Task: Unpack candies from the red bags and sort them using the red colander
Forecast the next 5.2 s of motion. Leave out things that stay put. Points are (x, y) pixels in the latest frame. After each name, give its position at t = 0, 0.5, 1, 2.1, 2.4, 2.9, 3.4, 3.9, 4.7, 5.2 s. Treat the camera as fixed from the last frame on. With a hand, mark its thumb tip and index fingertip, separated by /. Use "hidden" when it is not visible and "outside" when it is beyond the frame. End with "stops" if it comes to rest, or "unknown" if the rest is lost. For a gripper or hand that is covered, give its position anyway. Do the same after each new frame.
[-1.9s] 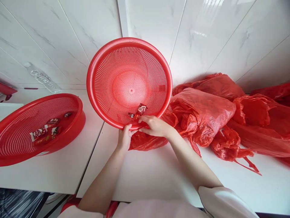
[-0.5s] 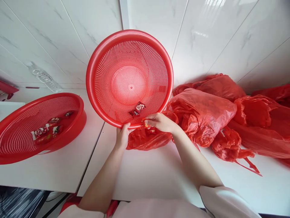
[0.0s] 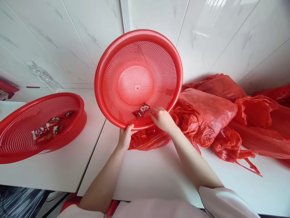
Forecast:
red and white wrapped candy: (144, 108) (146, 113) (147, 109) (155, 108) (153, 108) (153, 109) (153, 109) (151, 111) (158, 103) (159, 100)
right hand: (150, 113)/(148, 115) (150, 115)/(144, 112) (152, 110)/(150, 109) (154, 109)/(154, 104) (154, 109)/(152, 106) (153, 110)/(152, 108) (154, 108)/(153, 105) (152, 111)/(151, 106) (161, 101)/(161, 100) (159, 102)/(158, 103)

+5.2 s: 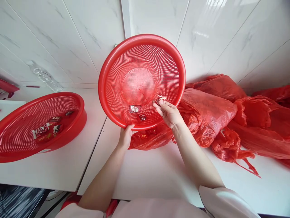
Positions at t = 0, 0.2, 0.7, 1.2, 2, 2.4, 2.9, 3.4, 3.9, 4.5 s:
large red colander: (141, 83) (141, 83) (142, 84) (141, 84) (142, 85) (142, 85) (142, 85) (134, 85) (152, 89) (134, 85)
red and white wrapped candy: (160, 100) (159, 103) (158, 104) (157, 105) (151, 121) (159, 127) (159, 128) hidden hidden hidden
dark red wrapped candy: (143, 117) (143, 117) (143, 117) (143, 117) (143, 117) (143, 117) (143, 117) (143, 117) (147, 120) (151, 113)
left hand: (134, 124)/(131, 114) (134, 124)/(131, 114) (134, 124)/(131, 114) (134, 124)/(132, 115) (134, 124)/(133, 117) (134, 124)/(134, 116) (135, 124)/(134, 116) (132, 122)/(131, 114) (140, 126)/(140, 119) (132, 122)/(131, 115)
right hand: (160, 102)/(159, 102) (158, 104)/(158, 105) (157, 105)/(161, 108) (157, 105)/(161, 109) (154, 126)/(151, 125) (156, 122)/(165, 130) (156, 124)/(166, 131) unknown

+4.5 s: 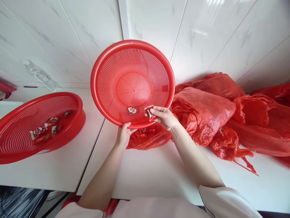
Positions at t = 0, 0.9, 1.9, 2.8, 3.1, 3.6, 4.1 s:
large red colander: (133, 85) (149, 86) (120, 83) (142, 61) (160, 44) (159, 49) hidden
smaller red colander: (39, 127) (39, 127) (39, 127) (39, 125) (39, 124) (108, 102) hidden
red and white wrapped candy: (133, 110) (141, 113) (147, 119) (154, 132) stops
left hand: (131, 122)/(130, 115) (139, 126)/(138, 119) (125, 120)/(123, 115) unknown
right hand: (152, 110)/(147, 108) (144, 120)/(141, 111) (151, 118)/(147, 116) (166, 106)/(169, 99) (176, 101)/(181, 94) (178, 103)/(183, 97) (103, 180)/(103, 166)

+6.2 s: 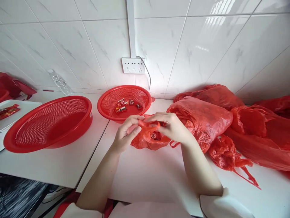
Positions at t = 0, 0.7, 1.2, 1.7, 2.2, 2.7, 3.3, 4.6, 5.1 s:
small red plastic bag of candies: (151, 134) (157, 126) (154, 125) (156, 127) (155, 130) (155, 129) (155, 121) (269, 173) outside
left hand: (142, 132)/(142, 124) (141, 104)/(144, 103) (152, 110)/(156, 123) (155, 120)/(163, 117) (149, 114)/(159, 118) (149, 111)/(158, 114) (118, 104)/(114, 118) (130, 107)/(128, 111) (127, 107)/(126, 110)
right hand: (155, 125)/(147, 119) (192, 102)/(186, 98) (167, 114)/(162, 111) (163, 116)/(164, 120) (160, 113)/(154, 109) (162, 109)/(162, 111) (211, 91)/(201, 112) (263, 151)/(251, 143) outside

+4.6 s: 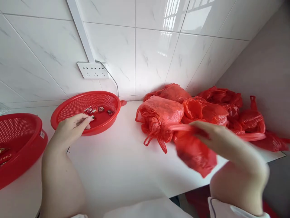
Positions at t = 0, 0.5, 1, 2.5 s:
small red plastic bag of candies: (196, 150) (232, 134) (228, 141) (228, 141)
left hand: (91, 120)/(91, 124) (87, 120)/(87, 124) (95, 121)/(96, 126) (116, 124)/(114, 123)
right hand: (197, 134)/(191, 130) (222, 106)/(228, 106) unknown

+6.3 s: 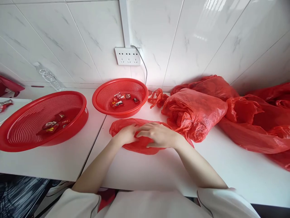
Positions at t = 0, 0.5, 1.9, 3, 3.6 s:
smaller red colander: (121, 97) (121, 97) (133, 89) (134, 85) (130, 85)
red candy packet with white print: hidden hidden (149, 105) (148, 105) (145, 132)
left hand: (139, 138)/(141, 131) (125, 117)/(131, 120) (129, 121)/(130, 121) (130, 121)/(132, 120) (129, 120)/(132, 117)
right hand: (148, 144)/(136, 138) (151, 134)/(143, 128) (149, 110)/(147, 111) (148, 104)/(146, 106) (146, 121)/(144, 122)

